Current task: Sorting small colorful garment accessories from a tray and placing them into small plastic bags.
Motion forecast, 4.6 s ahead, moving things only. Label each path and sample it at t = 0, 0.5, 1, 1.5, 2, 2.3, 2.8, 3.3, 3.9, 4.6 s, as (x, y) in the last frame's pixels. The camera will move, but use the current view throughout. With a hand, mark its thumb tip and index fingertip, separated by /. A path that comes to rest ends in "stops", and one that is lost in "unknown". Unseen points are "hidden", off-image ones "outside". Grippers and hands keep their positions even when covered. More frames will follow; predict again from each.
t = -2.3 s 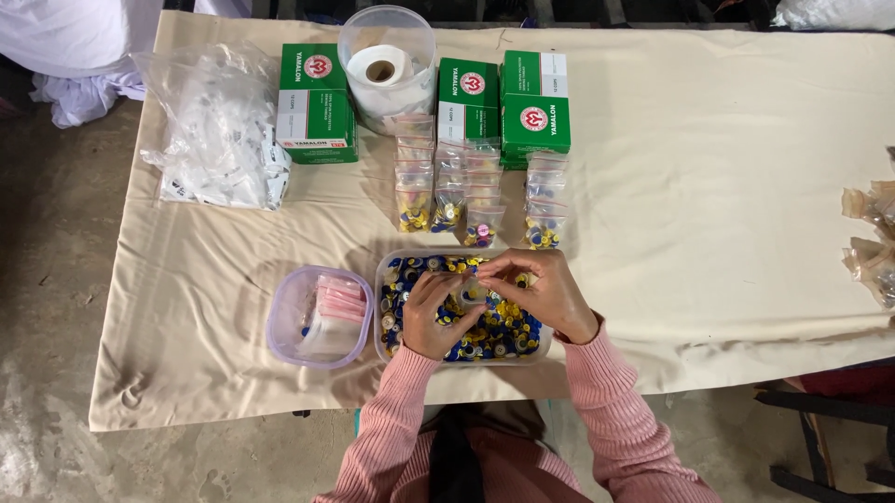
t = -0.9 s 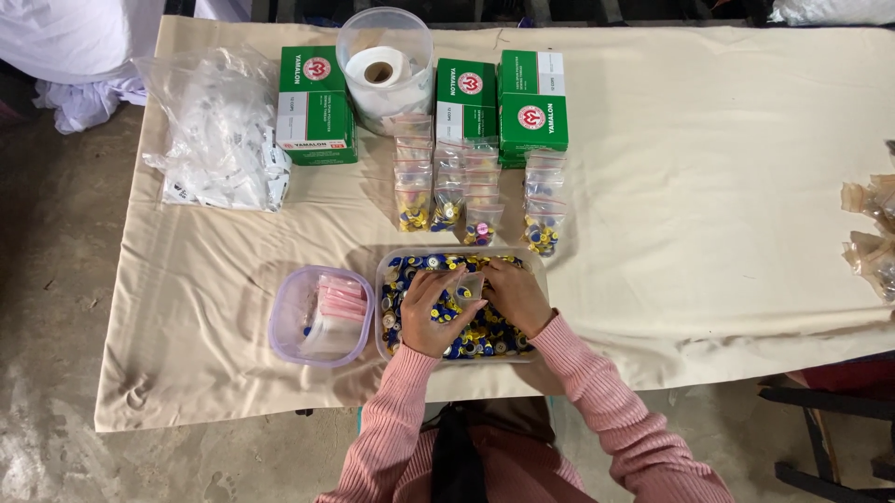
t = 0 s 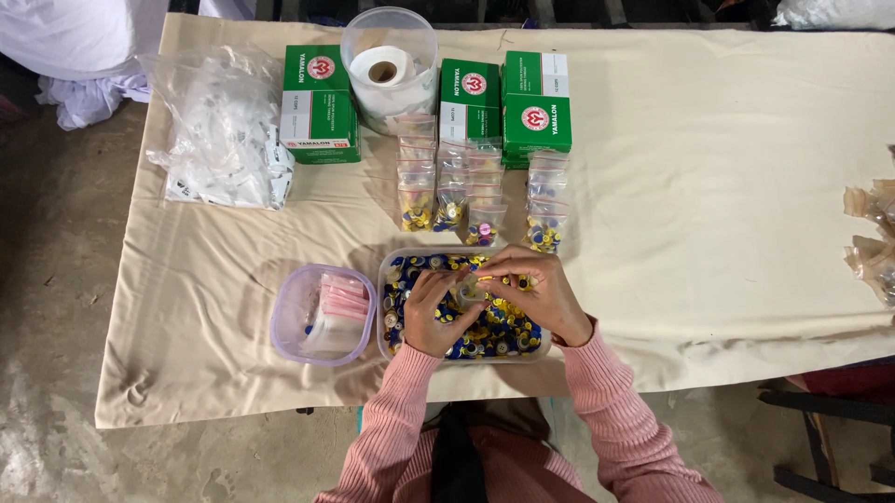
right hand: (482, 280)/(474, 270) (479, 285)/(474, 271) (513, 279)/(512, 279) (508, 282)/(511, 285) (500, 274)/(494, 269) (505, 279)/(504, 267) (492, 278)/(486, 268) (494, 279)/(487, 272) (489, 274)/(487, 263) (497, 294)/(496, 286)

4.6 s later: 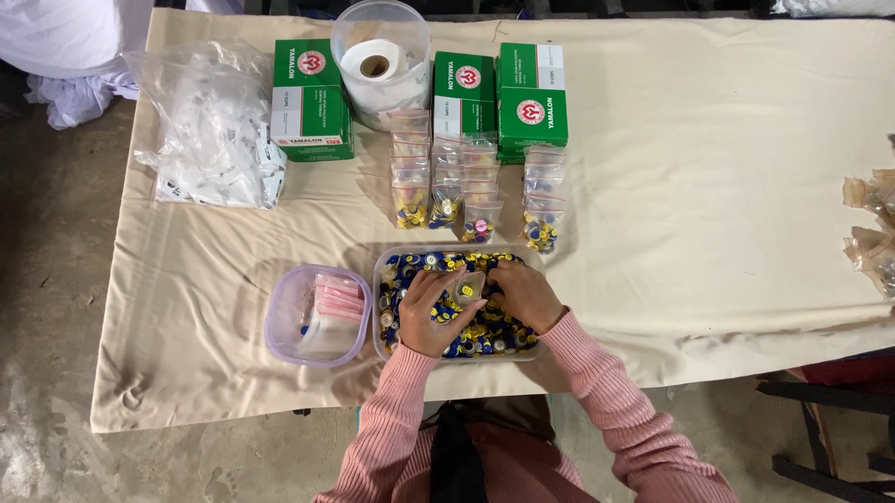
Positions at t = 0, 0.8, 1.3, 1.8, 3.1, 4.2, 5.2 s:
right hand: (494, 292)/(493, 284) (488, 287)/(488, 286) (487, 279)/(485, 269) (483, 279)/(482, 270) (493, 284)/(491, 277) (500, 277)/(498, 267) (484, 280)/(477, 260)

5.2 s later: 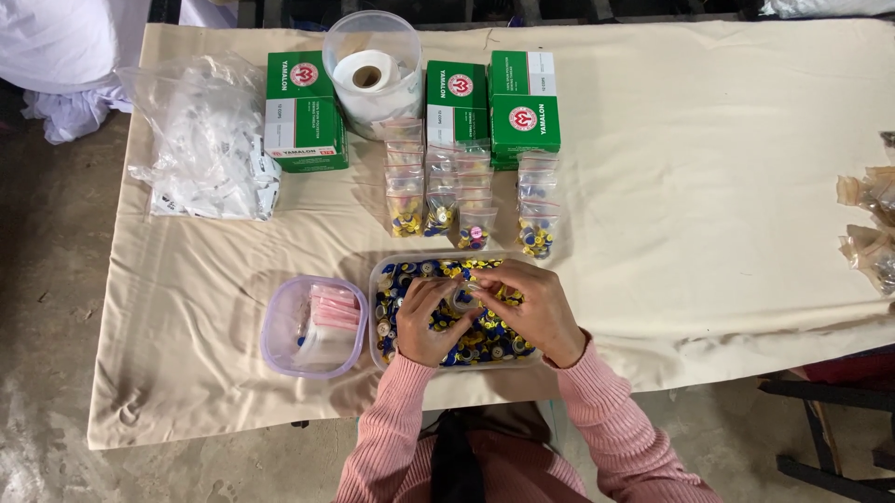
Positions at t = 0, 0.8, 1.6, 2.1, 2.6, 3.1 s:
small clear zip bag: (464, 296) (412, 281) (457, 291) (458, 293) (466, 280) (472, 282)
left hand: (478, 303)/(462, 280) (425, 289)/(411, 266) (470, 300)/(452, 271) (469, 296)/(461, 272) (458, 281)/(463, 280) (467, 274)/(473, 257)
right hand: (477, 287)/(469, 268) (487, 308)/(486, 298) (484, 284)/(486, 278) (467, 298)/(470, 295) (474, 290)/(472, 241) (488, 261)/(482, 258)

